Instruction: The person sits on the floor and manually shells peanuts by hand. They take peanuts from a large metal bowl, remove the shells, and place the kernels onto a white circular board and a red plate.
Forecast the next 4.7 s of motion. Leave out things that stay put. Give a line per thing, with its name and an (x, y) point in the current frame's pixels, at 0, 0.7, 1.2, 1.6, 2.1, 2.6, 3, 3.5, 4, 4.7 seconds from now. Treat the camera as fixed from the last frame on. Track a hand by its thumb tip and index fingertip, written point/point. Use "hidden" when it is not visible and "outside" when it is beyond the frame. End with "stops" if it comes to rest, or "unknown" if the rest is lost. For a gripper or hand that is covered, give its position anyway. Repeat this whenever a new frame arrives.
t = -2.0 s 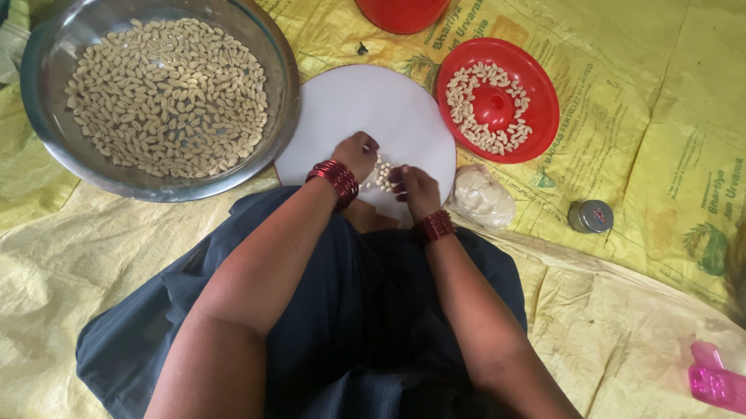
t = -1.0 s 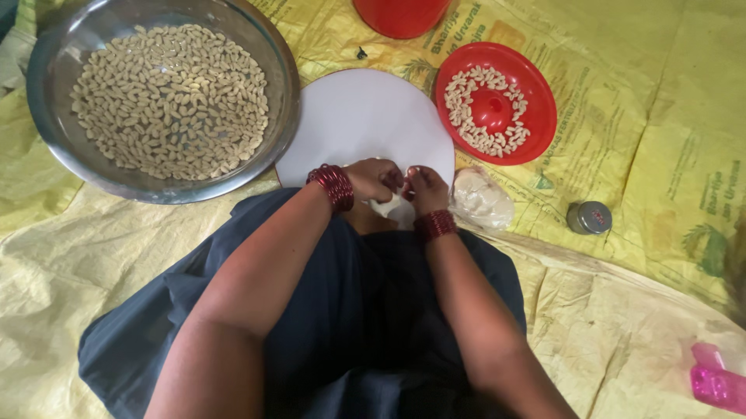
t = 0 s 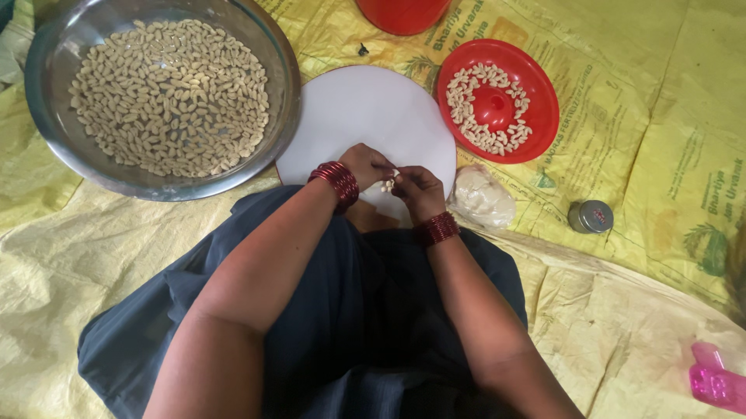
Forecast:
left hand: (391, 172)/(392, 169) (384, 152)/(379, 158) (380, 165)/(383, 163) (381, 159)/(374, 163) (374, 161)/(376, 155) (384, 166)/(383, 168) (392, 165)/(383, 170) (378, 145)/(376, 161) (379, 145)/(375, 152) (374, 158)/(375, 158)
right hand: (398, 176)/(398, 170) (420, 164)/(412, 166) (415, 170)/(410, 158) (408, 169)/(408, 167) (386, 186)/(381, 176) (394, 166)/(395, 161) (386, 181)/(391, 167) (405, 169)/(405, 164) (423, 155)/(415, 165) (387, 187)/(389, 181)

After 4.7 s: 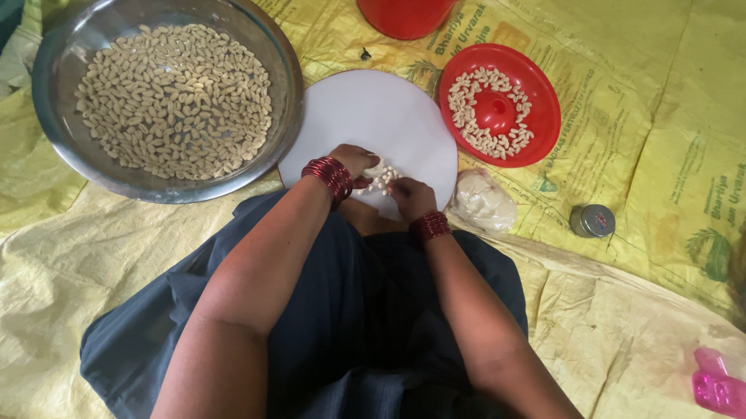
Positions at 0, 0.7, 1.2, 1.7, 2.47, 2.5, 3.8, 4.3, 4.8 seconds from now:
small lump of pale dough: (372, 171) (387, 180) (378, 188) hidden hidden hidden hidden hidden hidden
left hand: (376, 159)/(376, 159) (388, 187)/(393, 176) (387, 183)/(384, 188) (390, 175)/(391, 168) (397, 171)/(397, 165) (399, 171)/(398, 165) (387, 176)/(383, 186) (388, 166)/(392, 166) (390, 162)/(379, 173)
right hand: (388, 188)/(390, 183) (397, 178)/(395, 174) (405, 177)/(398, 171) (402, 172)/(400, 170) (406, 176)/(408, 169) (406, 176)/(408, 169) (396, 179)/(411, 163) (402, 180)/(403, 170) (407, 176)/(405, 172)

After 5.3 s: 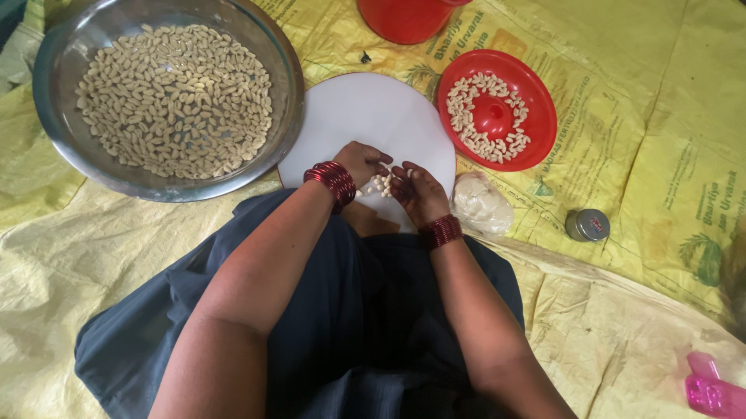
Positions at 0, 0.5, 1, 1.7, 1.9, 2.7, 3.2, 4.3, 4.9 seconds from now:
left hand: (380, 165)/(392, 161) (392, 175)/(386, 170) (392, 173)/(388, 178) (385, 176)/(379, 184) (373, 148)/(369, 169) (385, 174)/(375, 181) (381, 174)/(374, 185) (391, 176)/(390, 181) (392, 176)/(376, 184)
right hand: (416, 172)/(406, 167) (422, 168)/(406, 178) (401, 183)/(402, 171) (393, 186)/(392, 177) (409, 176)/(407, 173) (387, 190)/(391, 194) (389, 186)/(389, 174) stops

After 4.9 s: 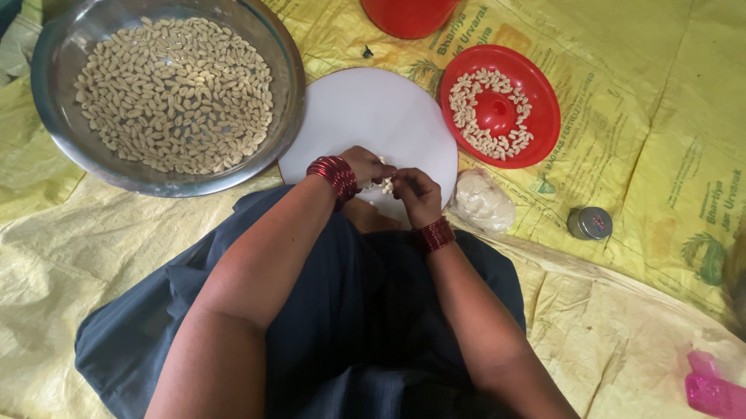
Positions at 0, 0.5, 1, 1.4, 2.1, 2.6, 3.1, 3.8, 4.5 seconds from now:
small lump of pale dough: hidden hidden hidden hidden (382, 173) (384, 194) hidden hidden hidden
left hand: (394, 172)/(379, 180) (397, 170)/(390, 179) (383, 175)/(390, 171) (387, 149)/(381, 161) (388, 177)/(389, 164) (386, 181)/(392, 185) (398, 168)/(397, 162) (396, 172)/(394, 173) (391, 171)/(385, 176)
right hand: (395, 181)/(395, 175) (396, 179)/(395, 174) (418, 169)/(415, 157) (415, 167)/(412, 181) (396, 176)/(392, 172) (410, 172)/(412, 163) (400, 179)/(405, 167) (400, 179)/(400, 164) (393, 180)/(395, 173)

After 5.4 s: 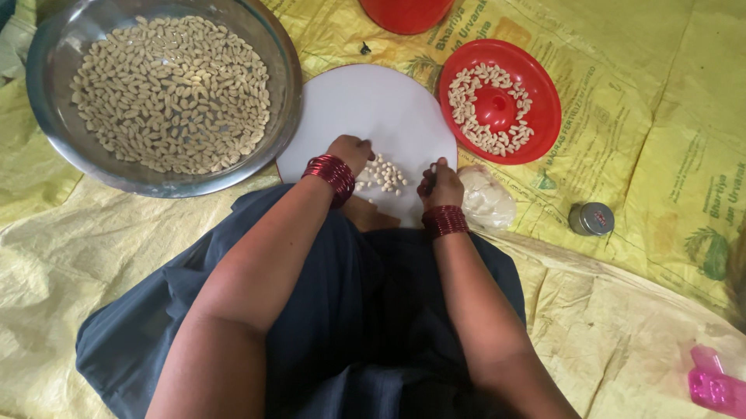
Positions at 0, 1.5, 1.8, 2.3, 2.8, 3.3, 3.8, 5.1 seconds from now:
left hand: (366, 143)/(370, 157) (383, 159)/(388, 170) (388, 155)/(394, 165) (407, 161)/(399, 193) (384, 170)/(393, 177) (396, 144)/(396, 188) (405, 155)/(391, 196) (394, 165)/(393, 163)
right hand: (442, 158)/(434, 165) (396, 184)/(389, 173) (384, 202)/(378, 175) (384, 184)/(385, 182) (415, 170)/(407, 163) (395, 178)/(391, 175) (400, 178)/(404, 172) (413, 168)/(413, 161)

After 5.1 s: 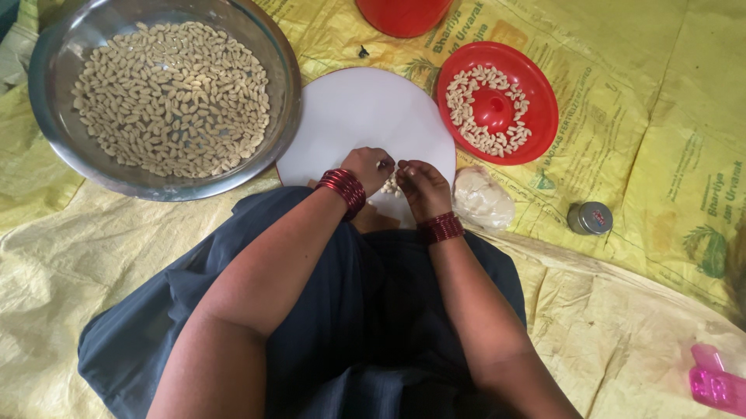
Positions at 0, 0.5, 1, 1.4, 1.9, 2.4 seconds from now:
tiny pale dough pellet: (407, 168) (408, 169) (407, 170) (410, 168) (440, 162) hidden
left hand: (392, 166)/(391, 165) (390, 170)/(390, 168) (390, 171)/(389, 170) (387, 172)/(387, 173) (369, 143)/(361, 147) (376, 163)/(370, 157)
right hand: (411, 170)/(411, 163) (415, 172)/(411, 161) (414, 169)/(410, 166) (414, 170)/(413, 161) (435, 164)/(441, 160) (408, 175)/(410, 172)

